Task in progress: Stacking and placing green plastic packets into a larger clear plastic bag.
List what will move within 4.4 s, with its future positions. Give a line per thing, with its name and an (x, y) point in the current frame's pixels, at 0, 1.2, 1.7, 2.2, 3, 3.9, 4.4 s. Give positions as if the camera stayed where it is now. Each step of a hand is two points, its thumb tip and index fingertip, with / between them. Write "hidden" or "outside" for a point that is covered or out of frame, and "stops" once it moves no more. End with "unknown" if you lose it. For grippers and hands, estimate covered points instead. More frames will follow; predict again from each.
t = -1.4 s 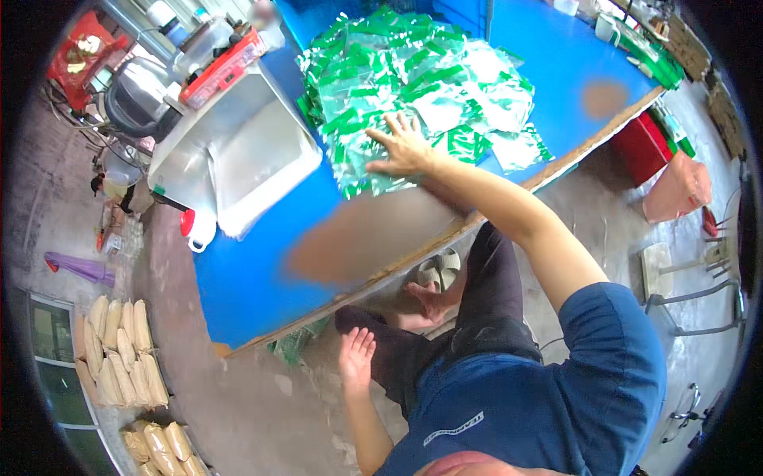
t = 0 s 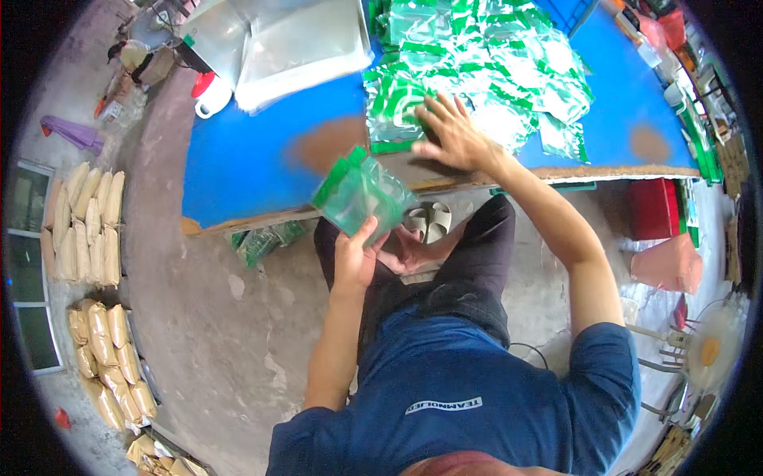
stack of green plastic packets: (361, 198) (339, 215) (369, 196) (355, 221) (364, 204) (387, 209) (374, 204)
left hand: (370, 219)/(366, 206) (348, 230)/(348, 215) (374, 227)/(373, 207) (359, 247)/(359, 221) (372, 225)/(371, 205) (392, 232)/(394, 207) (374, 232)/(371, 208)
right hand: (414, 156)/(417, 114) (394, 163)/(385, 134) (417, 198)/(409, 170) (385, 172)/(390, 132) (398, 112)/(406, 87) (448, 189)/(452, 163) (425, 176)/(416, 155)

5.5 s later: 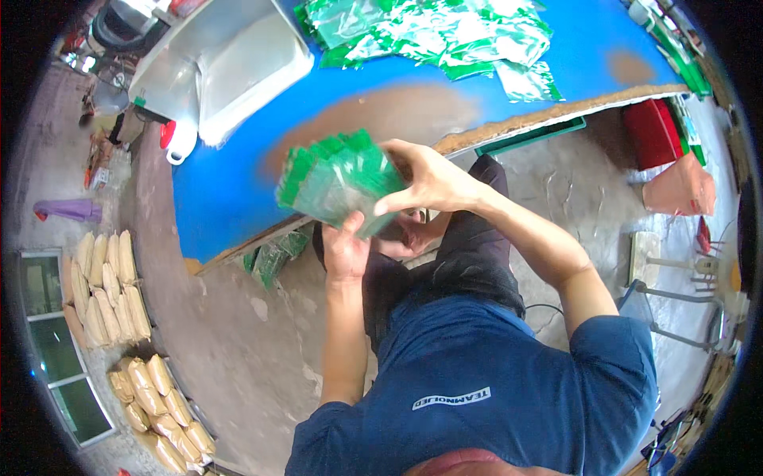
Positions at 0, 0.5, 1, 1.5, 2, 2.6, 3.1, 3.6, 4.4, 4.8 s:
stack of green plastic packets: (342, 182) (339, 116) (352, 93) (357, 93) (354, 91) (354, 91) (352, 90) (355, 92) (362, 135) (402, 182)
left hand: (357, 215)/(344, 180) (355, 149)/(314, 106) (250, 452)/(224, 217) (222, 465)/(238, 253) (238, 352)/(263, 234) (219, 423)/(247, 245) (261, 440)/(239, 324) (242, 413)/(241, 412) (388, 184)/(377, 158) (404, 206)/(411, 193)
right hand: (378, 198)/(372, 152) (357, 145)/(362, 94) (364, 123)/(380, 92) (365, 126)/(384, 97) (362, 125)/(383, 96) (363, 125)/(382, 96) (361, 124)/(382, 96) (363, 125)/(383, 97) (385, 171)/(376, 140) (407, 174)/(426, 180)

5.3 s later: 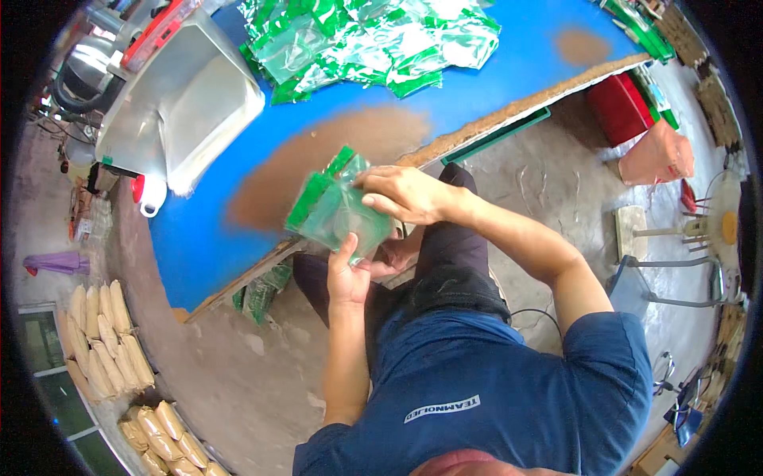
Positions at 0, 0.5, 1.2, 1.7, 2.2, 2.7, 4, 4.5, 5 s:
stack of green plastic packets: (340, 212) (318, 244) (316, 245) (318, 235) (313, 244) (293, 255) (311, 235) (305, 243) (303, 240)
left hand: (348, 238)/(349, 219) (332, 273)/(339, 229) (325, 277)/(320, 251) (327, 266)/(325, 242) (319, 285)/(323, 247) (306, 290)/(299, 265) (309, 282)/(310, 247) (306, 286)/(306, 255) (310, 277)/(309, 249)
right hand: (372, 196)/(368, 175) (390, 173)/(386, 163) (343, 126)/(346, 94) (349, 187)/(343, 157) (345, 207)/(349, 201) (323, 227)/(322, 210) (379, 80)/(404, 50) (345, 145)/(337, 102) (351, 219)/(336, 186)

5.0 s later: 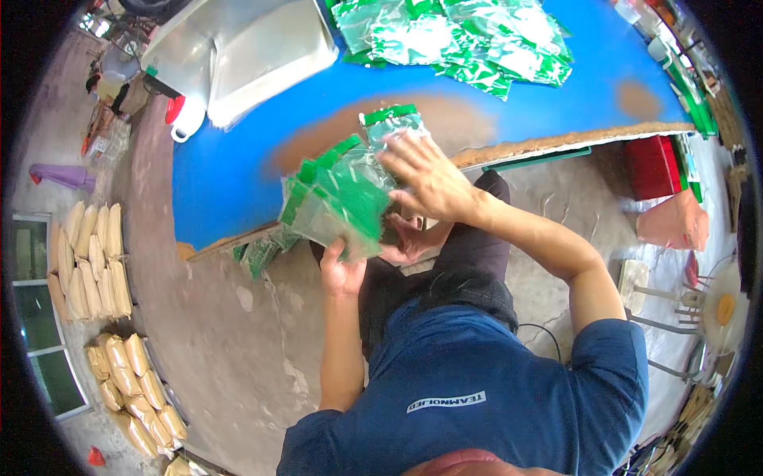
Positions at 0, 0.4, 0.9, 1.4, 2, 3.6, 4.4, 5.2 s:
stack of green plastic packets: (337, 202) (338, 207) (329, 201) (334, 208) (336, 128) (347, 128) (361, 151) (367, 175)
left hand: (335, 241)/(338, 213) (340, 244)/(347, 213) (333, 243)/(338, 215) (334, 250)/(345, 217) (346, 160)/(330, 127) (353, 163)/(314, 110) (355, 175)/(298, 121) (300, 156)/(314, 143)
right hand: (396, 193)/(389, 157) (380, 101)/(382, 79) (371, 150)/(365, 134) (371, 181)/(367, 162) (365, 168)/(365, 77) (363, 148)/(364, 103) (359, 174)/(355, 120) (356, 196)/(354, 147)

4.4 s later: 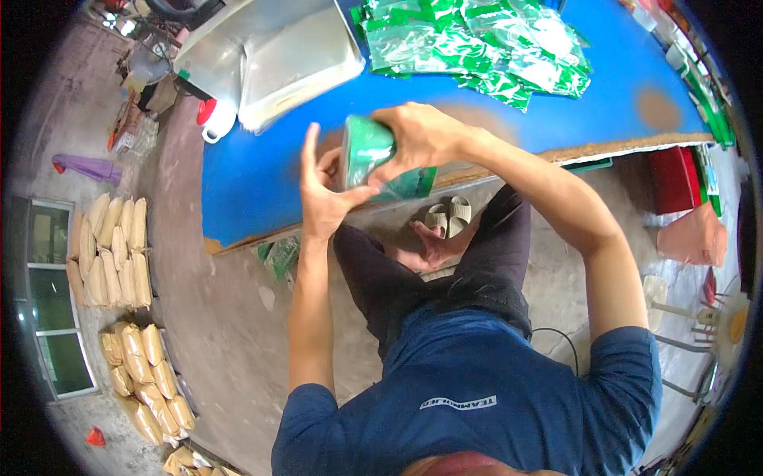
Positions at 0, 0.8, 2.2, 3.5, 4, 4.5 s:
stack of green plastic packets: (381, 158) (387, 181) (500, 114) (427, 161) (378, 153) (379, 190)
large clear plastic bag: hidden hidden (299, 63) (319, 149) (404, 147) (426, 205)
left hand: (376, 180)/(322, 128) (324, 161)/(338, 149) (309, 52)/(309, 60) (340, 112)/(324, 128) (501, 249)/(490, 232) (506, 167)/(521, 158)
right hand: (380, 179)/(377, 129) (376, 201)/(375, 154) (517, 91)/(493, 78) (418, 145)/(414, 137) (373, 142)/(364, 137) (379, 163)/(371, 151)

